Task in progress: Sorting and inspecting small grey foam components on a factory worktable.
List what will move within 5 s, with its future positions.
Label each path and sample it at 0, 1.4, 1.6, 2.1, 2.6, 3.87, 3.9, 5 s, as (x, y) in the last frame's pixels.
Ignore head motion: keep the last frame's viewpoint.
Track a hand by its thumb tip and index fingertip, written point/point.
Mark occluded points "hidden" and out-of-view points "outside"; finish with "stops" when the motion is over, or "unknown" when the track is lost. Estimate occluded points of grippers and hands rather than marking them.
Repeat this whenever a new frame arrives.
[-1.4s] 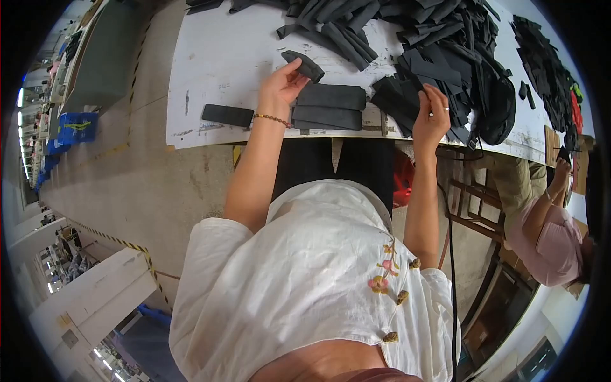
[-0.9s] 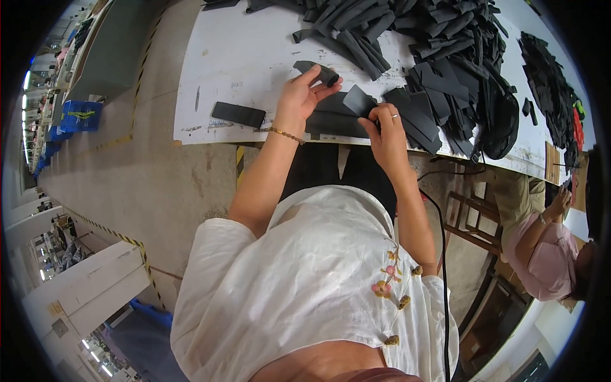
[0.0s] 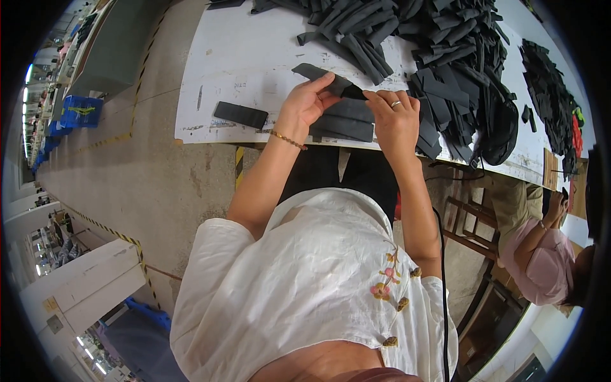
grey fabric sleeve: (323, 79) (312, 76) (294, 77) (314, 83) (317, 86) (335, 116) (337, 119) (351, 129)
flat black foam strip: (355, 94) (352, 113) (342, 106) hidden hidden hidden hidden hidden
left hand: (330, 75)/(334, 75) (344, 81)/(358, 84) (322, 75)/(336, 76) (317, 66)/(334, 66) (327, 72)/(344, 74) (301, 85)/(307, 85) (304, 91)/(309, 90) (350, 56)/(352, 60)
right hand: (371, 104)/(368, 94) (348, 117)/(351, 104) (354, 125)/(356, 113) (357, 114)/(357, 110) (357, 112)/(359, 105) (367, 115)/(368, 118) (369, 117)/(370, 121) (401, 134)/(405, 123)

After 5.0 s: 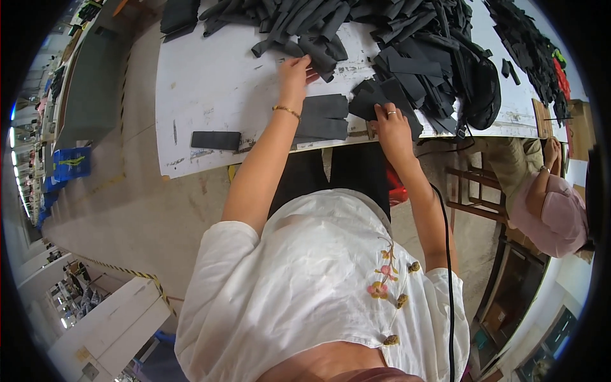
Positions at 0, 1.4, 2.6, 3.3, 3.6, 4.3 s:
grey fabric sleeve: (318, 55) (303, 31) (287, 71) (252, 83) (256, 86) (279, 85)
flat black foam strip: (393, 98) (377, 98) (335, 84) (323, 103) (320, 103) hidden
left hand: (307, 55)/(311, 59) (298, 25)/(309, 22) (306, 76)/(300, 59) (292, 72)/(307, 67) (301, 78)/(313, 72) (293, 72)/(309, 66)
right hand: (377, 121)/(379, 109) (390, 102)/(387, 96) (349, 94)/(341, 82) (334, 119)/(339, 102) (327, 118)/(331, 101) (328, 106)/(332, 102)

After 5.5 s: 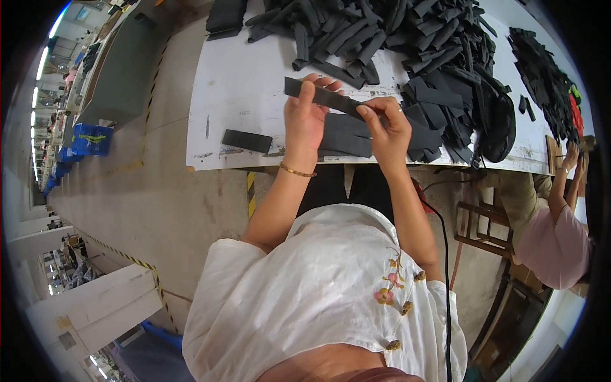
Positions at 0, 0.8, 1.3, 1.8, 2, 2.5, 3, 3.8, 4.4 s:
grey fabric sleeve: (332, 99) (332, 114) (344, 119) (339, 121) stops
grey fabric sleeve: (301, 46) (301, 46) (301, 46) (303, 45) (295, 44) (304, 79) (314, 91) (288, 79) (300, 93)
flat black foam strip: hidden hidden hidden (406, 126) (405, 128) (362, 112) (353, 114) (347, 114) (353, 126)
left hand: (306, 83)/(318, 77) (292, 90)/(302, 89) (320, 104)/(318, 102) (297, 39)/(288, 41) (294, 39)/(290, 42) (300, 73)/(301, 74) (315, 82)/(321, 82) (336, 84)/(348, 82) (341, 97)/(359, 97)
right hand: (360, 107)/(366, 104) (367, 116)/(367, 117) (374, 115)/(373, 118) (411, 155)/(414, 138) (407, 153)/(405, 142) (361, 129)/(374, 119) (361, 125)/(362, 108) (350, 129)/(357, 107) (350, 130)/(353, 120)

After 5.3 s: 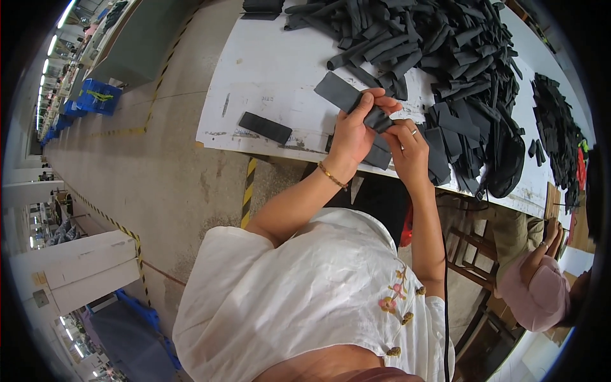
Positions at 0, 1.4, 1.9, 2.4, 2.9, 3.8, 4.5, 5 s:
grey fabric sleeve: (352, 101) (373, 112) (363, 111) (364, 121) (364, 148) (376, 157) stops
grey fabric sleeve: (363, 76) (363, 76) (363, 76) (363, 76) (363, 76) (354, 78) (339, 96) (355, 98)
left hand: (366, 92)/(381, 92) (329, 90)/(336, 87) (320, 86)/(330, 85) (321, 90)/(330, 89) (340, 122)/(343, 123) (346, 75)/(350, 76) (333, 86)/(344, 89) (353, 92)/(357, 89)
right hand: (385, 134)/(390, 131) (385, 126)/(390, 123) (384, 130)/(388, 125) (383, 137)/(385, 134) (383, 151)/(382, 154) (414, 157)/(417, 151) (415, 163)/(416, 157) (433, 142)/(443, 131)

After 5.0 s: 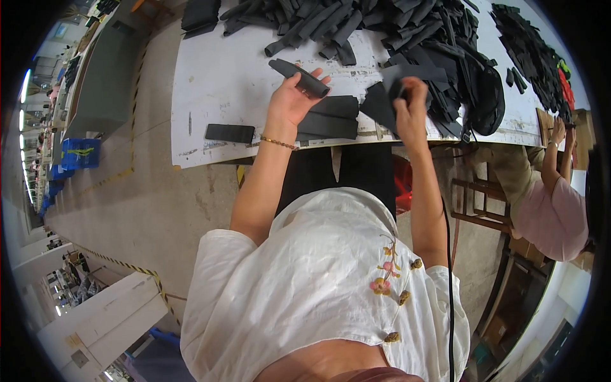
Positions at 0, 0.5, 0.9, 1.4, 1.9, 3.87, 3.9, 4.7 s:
grey fabric sleeve: (300, 77) (308, 76) (307, 80) (308, 80) (308, 78) (293, 83) (294, 82) (286, 86)
flat black foam strip: (395, 88) (340, 99) (341, 96) (341, 94) (351, 92) hidden hidden hidden
left hand: (300, 72)/(305, 68) (314, 75)/(313, 73) (313, 78)/(315, 74) (314, 74)/(318, 73) (324, 80)/(319, 71) (305, 69)/(324, 69) (306, 70)/(325, 70) (307, 76)/(327, 76)
right hand: (397, 96)/(403, 81) (350, 112)/(349, 95) (356, 106)/(351, 93) (355, 104)/(353, 91) (354, 101)/(352, 85) (345, 110)/(345, 103) (345, 110)/(344, 103) (337, 107)/(336, 101)

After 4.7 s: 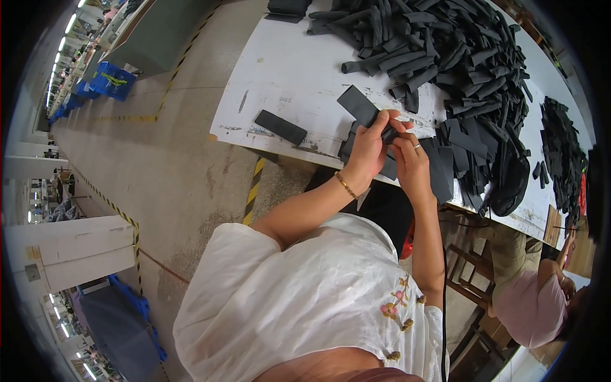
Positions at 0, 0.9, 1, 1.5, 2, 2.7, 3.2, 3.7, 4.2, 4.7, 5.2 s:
grey fabric sleeve: (367, 112) (366, 124) (365, 128) (375, 157) stops
grey fabric sleeve: hidden hidden hidden hidden hidden (396, 56) (372, 89) (377, 99) (374, 103) (375, 108) (375, 109)
flat black foam strip: hidden hidden hidden hidden (443, 164) (442, 163) (407, 135) (388, 136) (386, 138) (403, 132) (403, 134)
left hand: (382, 110)/(397, 117) (336, 90)/(349, 89) (335, 92)/(347, 90) (360, 137)/(356, 134) (402, 90)/(397, 86) (395, 57)/(389, 57) (371, 89)/(376, 92) (380, 108)/(391, 112) (378, 106)/(382, 108) stops
right hand: (394, 147)/(396, 142) (391, 134)/(392, 138) (390, 136)/(390, 139) (395, 161)/(401, 165) (418, 179)/(428, 167) (425, 176)/(426, 168) (403, 149)/(416, 145) (387, 151)/(399, 127) (390, 157)/(397, 131) (415, 147)/(411, 133) (417, 150)/(413, 136)

